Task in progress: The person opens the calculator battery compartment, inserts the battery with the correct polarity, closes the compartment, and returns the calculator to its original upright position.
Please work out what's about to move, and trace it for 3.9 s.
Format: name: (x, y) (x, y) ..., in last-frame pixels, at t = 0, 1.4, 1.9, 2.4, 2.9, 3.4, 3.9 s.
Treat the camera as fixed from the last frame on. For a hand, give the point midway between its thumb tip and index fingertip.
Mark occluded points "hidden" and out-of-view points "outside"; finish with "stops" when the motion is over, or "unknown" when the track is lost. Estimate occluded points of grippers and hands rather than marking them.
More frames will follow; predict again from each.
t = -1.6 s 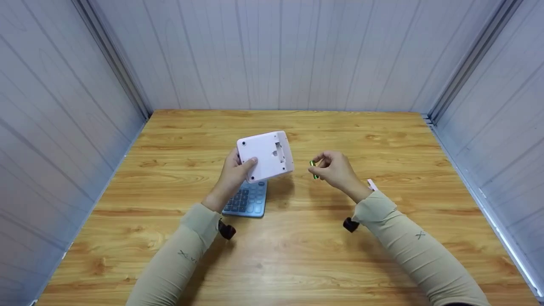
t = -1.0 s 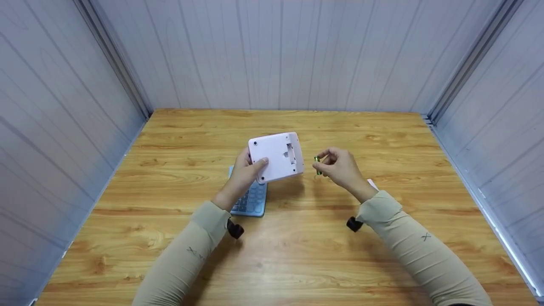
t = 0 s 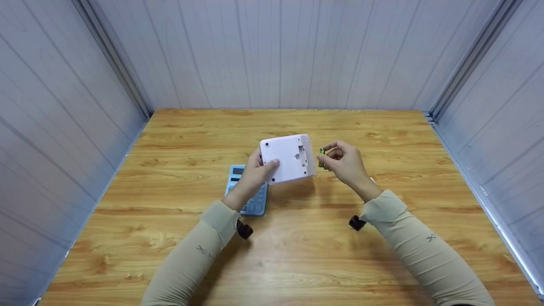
pink calculator: (286, 159) (298, 166) stops
green battery: (321, 158) (315, 161) (315, 164) (314, 165) stops
left hand: (273, 151) (285, 157) stops

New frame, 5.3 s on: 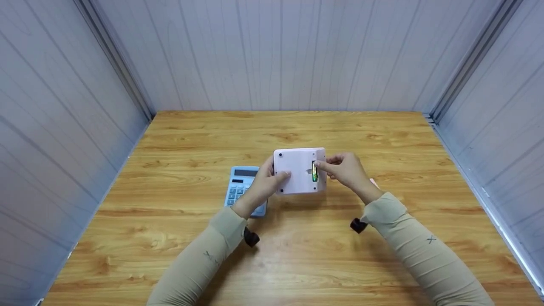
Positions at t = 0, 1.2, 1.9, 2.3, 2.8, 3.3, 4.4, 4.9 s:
small pink battery cover: (375, 184) (375, 184) (375, 184) (375, 184) (375, 184) (375, 186) (374, 183) (365, 173)
right hand: (316, 162) (347, 159) (361, 162) (367, 166) (371, 174) (370, 180) (368, 183) (359, 175)

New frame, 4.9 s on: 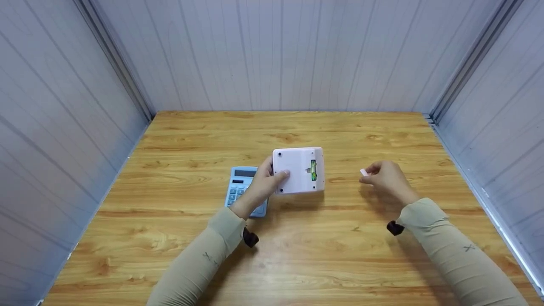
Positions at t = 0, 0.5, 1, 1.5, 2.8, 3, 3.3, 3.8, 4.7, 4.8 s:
small pink battery cover: (366, 174) (354, 170) (349, 168) (344, 168) (326, 170) (324, 170) (325, 171) (324, 171) (320, 172) (320, 172)
right hand: (359, 175) (348, 170) (343, 170) (337, 169) (321, 168) stops

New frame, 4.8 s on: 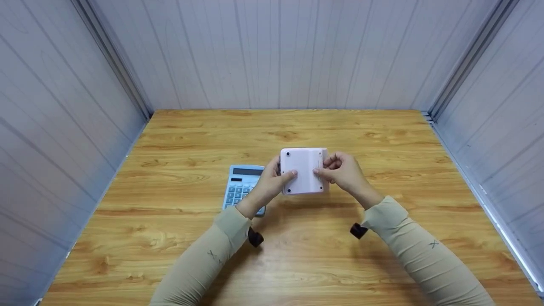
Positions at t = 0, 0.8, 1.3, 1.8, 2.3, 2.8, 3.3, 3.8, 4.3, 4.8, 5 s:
left hand: (292, 160) (289, 160) (289, 160) (289, 160) (291, 160) (292, 162) (296, 165) (302, 172) (305, 178) (305, 182) (308, 184)

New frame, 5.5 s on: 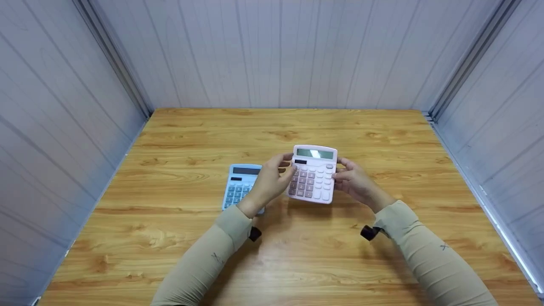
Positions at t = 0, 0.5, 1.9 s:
pink calculator: (312, 174) (313, 179) (307, 188)
left hand: (293, 159) (292, 164) (289, 174)
right hand: (326, 167) (324, 171) (321, 181)

